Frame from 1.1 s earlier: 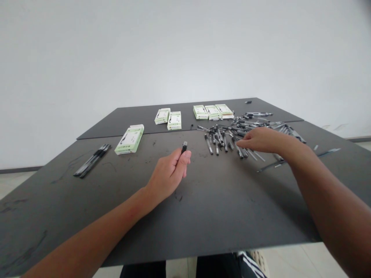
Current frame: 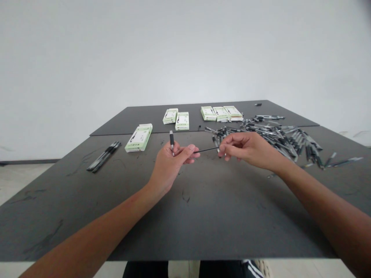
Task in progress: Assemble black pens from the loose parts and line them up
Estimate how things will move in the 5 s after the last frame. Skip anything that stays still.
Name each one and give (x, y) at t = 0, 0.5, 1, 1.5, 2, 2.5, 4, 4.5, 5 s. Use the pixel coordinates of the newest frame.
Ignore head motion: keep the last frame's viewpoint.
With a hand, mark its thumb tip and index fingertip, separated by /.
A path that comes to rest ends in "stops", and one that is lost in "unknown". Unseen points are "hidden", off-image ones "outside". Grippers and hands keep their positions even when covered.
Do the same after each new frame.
clear pen barrel with black grip: (172, 146) (187, 152) (204, 167) (205, 170) (205, 169) (203, 164) (211, 172) stops
thin black ink refill: (207, 150) (213, 152) (246, 128) (243, 132) (241, 132) (212, 152) (217, 168) stops
left hand: (197, 146)/(178, 153) (211, 163)/(188, 164) (205, 167)/(197, 193) (206, 170)/(196, 193) (207, 172)/(197, 187) (206, 168)/(199, 182) (212, 177)/(203, 185) stops
right hand: (220, 150)/(221, 154) (213, 148)/(208, 152) (242, 121)/(237, 128) (235, 129)/(234, 136) (233, 128)/(232, 136) (235, 136)/(217, 132) (236, 149)/(233, 145) (230, 149)/(229, 146) (229, 144)/(230, 145)

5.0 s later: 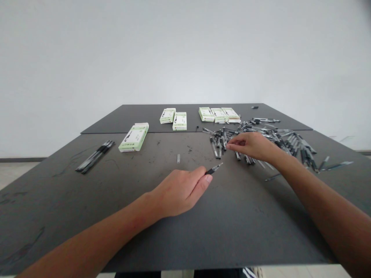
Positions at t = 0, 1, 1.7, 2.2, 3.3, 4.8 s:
clear pen barrel with black grip: (209, 173) (205, 166) (207, 170) (206, 167) stops
silver cone pen tip: (227, 144) (218, 158) (218, 163) (212, 162) (207, 154) (209, 155)
left hand: (210, 178)/(201, 188) (206, 172)/(198, 183) (208, 174)/(198, 186) (207, 173)/(198, 182) (209, 168)/(209, 183) (212, 169)/(215, 178)
right hand: (227, 146)/(228, 147) (222, 161)/(213, 155) (222, 166)/(215, 161) (210, 163)/(211, 162) (214, 150)/(196, 153) (204, 160)/(201, 160)

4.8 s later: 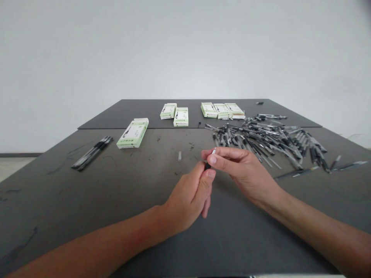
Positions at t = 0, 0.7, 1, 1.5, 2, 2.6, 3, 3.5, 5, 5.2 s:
clear pen cap with black clip: hidden hidden hidden hidden hidden hidden hidden (225, 128) (217, 149) (214, 151)
left hand: (217, 169)/(220, 179) (215, 168)/(215, 184) (214, 169)/(218, 174) (215, 168)/(212, 186) (214, 168)/(212, 186) (218, 168)/(212, 188) (218, 172)/(212, 190) stops
right hand: (209, 159)/(205, 159) (207, 160)/(203, 152) (207, 163)/(201, 157) (207, 157)/(202, 153) (220, 143)/(208, 142) (224, 141)/(223, 139) (220, 140)/(222, 137) (224, 130)/(218, 127) (213, 152)/(209, 141) (212, 154)/(206, 141)

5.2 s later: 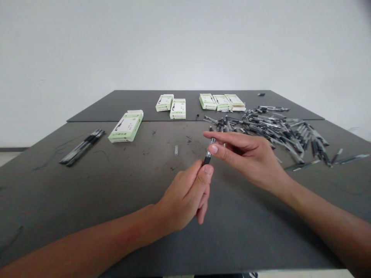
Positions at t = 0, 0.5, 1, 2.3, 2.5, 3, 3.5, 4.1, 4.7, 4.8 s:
clear pen barrel with black grip: (206, 161) (203, 160) (201, 160) (75, 140) (85, 144) (91, 142) (91, 143) (91, 142) (89, 146) (89, 147)
clear pen cap with black clip: (212, 145) (208, 146) (206, 146) (96, 134) (98, 138) (102, 136) (104, 136) (103, 136) hidden hidden
left hand: (215, 165)/(208, 189) (213, 162)/(209, 182) (212, 161)/(203, 183) (94, 145)/(90, 141) (102, 149)/(98, 145) (104, 149)/(100, 145) (102, 147)/(98, 143) (96, 147)/(90, 143) (102, 143)/(89, 140) (104, 141)/(84, 137)
right hand: (209, 149)/(203, 134) (211, 149)/(198, 136) (209, 151)/(199, 139) (218, 145)/(209, 133) (214, 150)/(206, 144) (211, 154)/(204, 150) (210, 154)/(204, 150) (211, 154)/(204, 149) (224, 137)/(218, 131) (236, 123)/(229, 120)

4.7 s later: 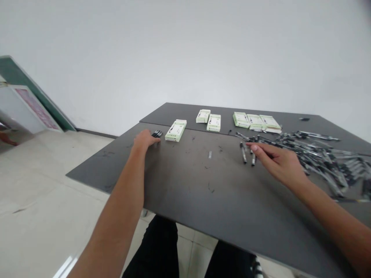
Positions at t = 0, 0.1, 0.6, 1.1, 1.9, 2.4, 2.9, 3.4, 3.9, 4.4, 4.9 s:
clear pen barrel with black grip: (243, 153) (243, 153) (243, 153) (243, 153) (243, 153) (243, 153) (242, 148) (249, 164) (254, 167) (255, 167) (256, 163)
thin black ink refill: hidden hidden hidden hidden hidden hidden (288, 142) (317, 128) (322, 130) (336, 127) (293, 133)
left hand: (159, 138)/(151, 135) (160, 137)/(150, 132) (187, 122)/(185, 114) (208, 134)/(208, 127) (221, 144)/(214, 148) (241, 153)/(232, 151) (244, 154)/(238, 153) (239, 170)/(242, 171) (244, 170)/(248, 170) stops
right hand: (253, 150)/(248, 145) (265, 141)/(260, 138) (264, 152)/(265, 152) (295, 161)/(296, 161) (294, 169)/(303, 173) (299, 152)/(303, 160) (293, 142)/(292, 147) (305, 128)/(305, 134) (301, 136)/(310, 141) (311, 132)/(318, 138) (283, 140)/(284, 143)

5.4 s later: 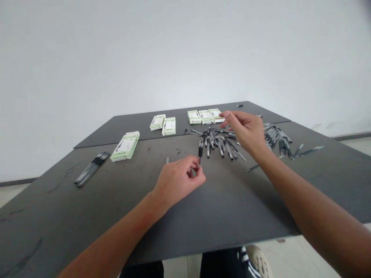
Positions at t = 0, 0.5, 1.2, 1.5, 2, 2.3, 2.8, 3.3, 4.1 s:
clear pen barrel with black grip: (200, 158) (198, 157) (198, 159) (200, 161) (199, 161) (208, 169) (214, 178) (213, 175) (212, 174)
thin black ink refill: (201, 144) (197, 144) (194, 147) (196, 149) (196, 149) (207, 155) (216, 165) (213, 162) (213, 160)
left hand: (197, 170)/(197, 169) (198, 170)/(199, 167) (201, 171)/(200, 168) (200, 173)/(201, 170) (200, 173)/(200, 172) (207, 185)/(208, 182) (211, 194)/(213, 192) stops
right hand: (225, 114)/(219, 120) (224, 144)/(224, 144) (237, 145)/(236, 145) (236, 144)/(235, 146) (231, 147)/(232, 146) (221, 153)/(221, 151) (236, 138)/(234, 135) (241, 143)/(240, 142) (232, 141)/(232, 141)

